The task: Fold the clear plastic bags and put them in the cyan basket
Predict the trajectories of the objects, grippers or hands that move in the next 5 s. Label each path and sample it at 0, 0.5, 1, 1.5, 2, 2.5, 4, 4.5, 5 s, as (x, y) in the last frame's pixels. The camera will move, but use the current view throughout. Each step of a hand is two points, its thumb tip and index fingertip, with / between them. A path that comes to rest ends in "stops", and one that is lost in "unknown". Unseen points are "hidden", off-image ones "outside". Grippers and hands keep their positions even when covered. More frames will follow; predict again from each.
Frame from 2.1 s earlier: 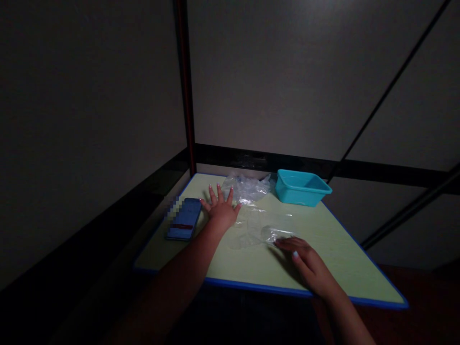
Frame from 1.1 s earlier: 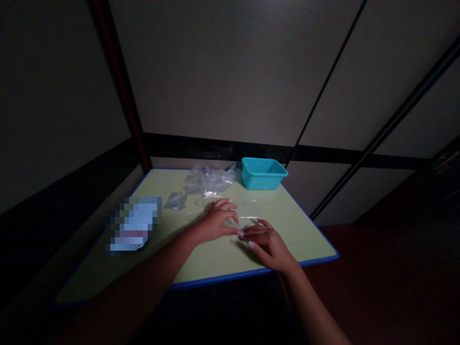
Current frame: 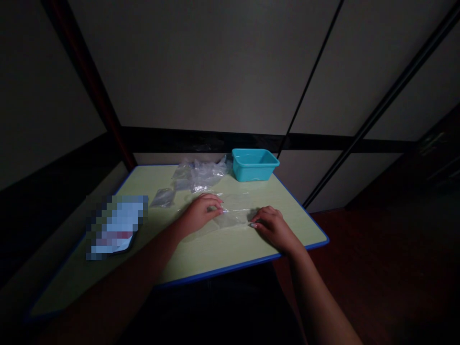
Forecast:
left hand: (223, 211)/(221, 213) (222, 208)/(220, 212) (220, 207)/(218, 210) (218, 208)/(215, 210) (217, 209)/(213, 211) (216, 209)/(211, 213) (216, 211)/(209, 214) (229, 223)/(236, 210) (236, 248)/(246, 221)

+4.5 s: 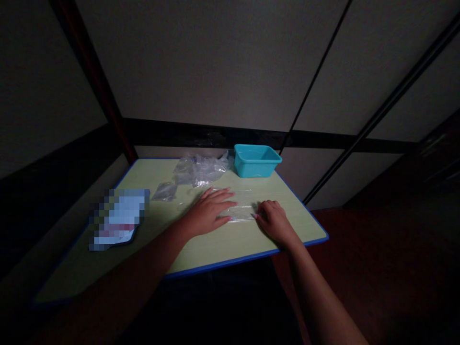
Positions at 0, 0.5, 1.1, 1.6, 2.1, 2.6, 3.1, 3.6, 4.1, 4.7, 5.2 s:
left hand: (230, 218)/(237, 206) (237, 242)/(247, 216) (235, 242)/(245, 223) (228, 233)/(236, 221) (219, 232)/(225, 214) (221, 236)/(229, 222) unknown
right hand: (256, 214)/(259, 214) (256, 214)/(258, 214) (256, 215)/(258, 214) (256, 214)/(259, 213) (257, 215)/(258, 214) (257, 215)/(259, 213) (261, 209)/(263, 215) (259, 214)/(262, 216) (251, 223)/(249, 207) (232, 239)/(232, 216) unknown

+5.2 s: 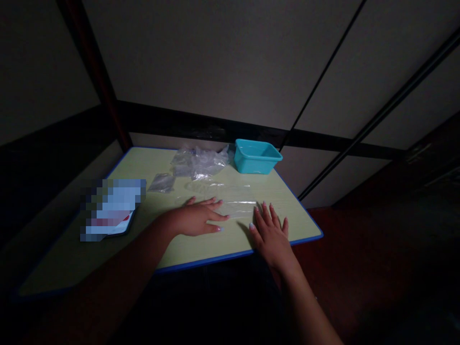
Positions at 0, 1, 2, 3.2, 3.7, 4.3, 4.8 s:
left hand: (221, 230)/(229, 219) (221, 230)/(230, 219) (223, 222)/(229, 204) (231, 232)/(239, 213) (224, 233)/(232, 217) (223, 220)/(229, 205) (226, 216)/(230, 197)

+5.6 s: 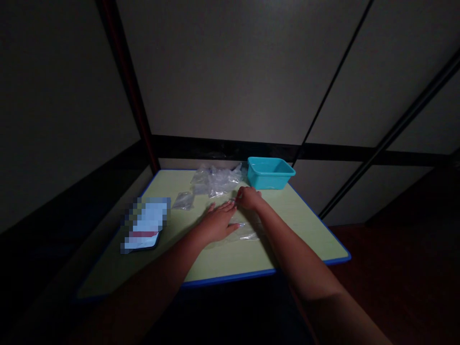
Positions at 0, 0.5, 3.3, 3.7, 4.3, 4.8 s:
left hand: (239, 224)/(240, 208) (232, 219)/(225, 202) unknown
right hand: (235, 199)/(239, 196) (231, 202)/(236, 199) (234, 202)/(235, 202) (231, 206)/(232, 195) (238, 196)/(236, 190) (246, 207)/(246, 189)

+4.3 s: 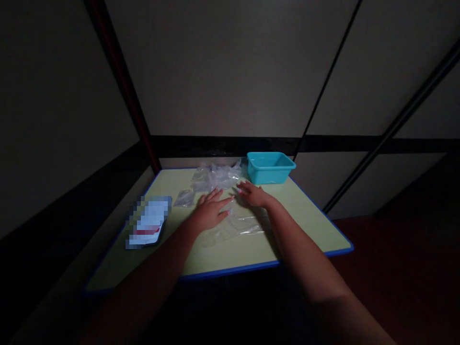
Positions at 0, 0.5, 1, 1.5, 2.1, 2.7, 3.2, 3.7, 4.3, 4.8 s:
right hand: (238, 192)/(236, 186) (246, 202)/(246, 185) unknown

